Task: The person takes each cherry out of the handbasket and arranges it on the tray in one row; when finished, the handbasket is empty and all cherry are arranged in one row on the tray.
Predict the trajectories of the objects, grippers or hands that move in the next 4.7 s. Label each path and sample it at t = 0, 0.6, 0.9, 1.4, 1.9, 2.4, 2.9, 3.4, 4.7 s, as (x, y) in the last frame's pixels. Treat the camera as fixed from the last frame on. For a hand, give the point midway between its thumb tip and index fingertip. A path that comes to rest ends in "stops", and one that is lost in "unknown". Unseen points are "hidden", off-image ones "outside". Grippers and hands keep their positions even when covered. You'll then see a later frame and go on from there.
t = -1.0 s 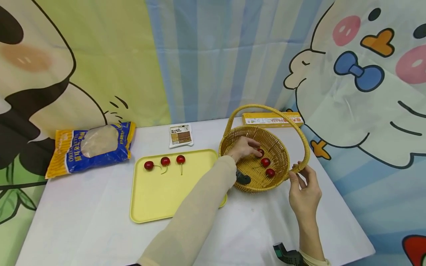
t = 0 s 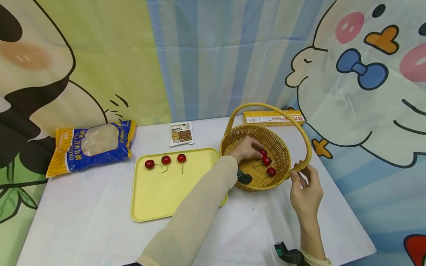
red cherry: (264, 154) (259, 154) (260, 153) (261, 153) (254, 143) (223, 139) (200, 150) (194, 156) hidden
left hand: (263, 153) (257, 143) (261, 150) (262, 153) (254, 143) (224, 140) (201, 151) (196, 156) (234, 135)

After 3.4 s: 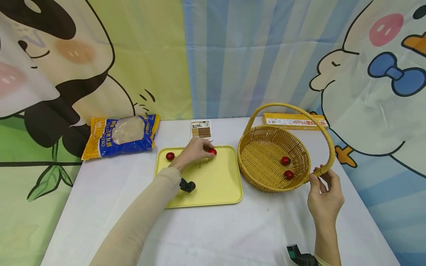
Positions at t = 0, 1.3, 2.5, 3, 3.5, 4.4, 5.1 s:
left hand: (213, 153) (253, 135) (281, 148) (286, 157) (287, 163) (284, 164) (280, 157)

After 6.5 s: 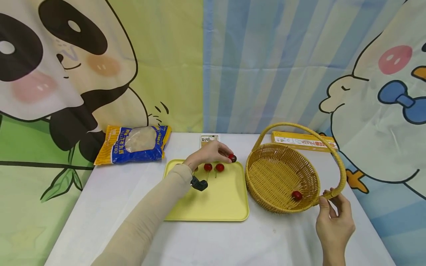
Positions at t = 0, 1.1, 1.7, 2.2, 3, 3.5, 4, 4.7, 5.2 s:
dark red cherry: (232, 158) (229, 170) stops
red cherry: (297, 195) (297, 195) (297, 195) (297, 195) (297, 194) (296, 197) (299, 187) (270, 168) (241, 159)
left hand: (231, 160) (229, 171) (278, 162) (300, 167) (296, 193) (296, 196) (298, 188) (269, 168) (239, 159)

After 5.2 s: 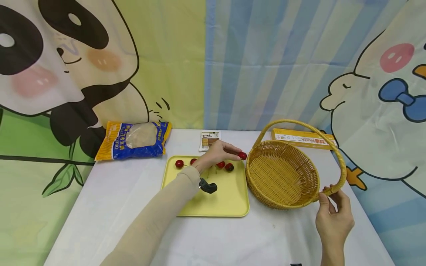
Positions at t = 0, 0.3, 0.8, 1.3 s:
red cherry: (242, 156) (238, 159) (238, 162) (239, 165)
left hand: (240, 156) (236, 159) (237, 162) (238, 164)

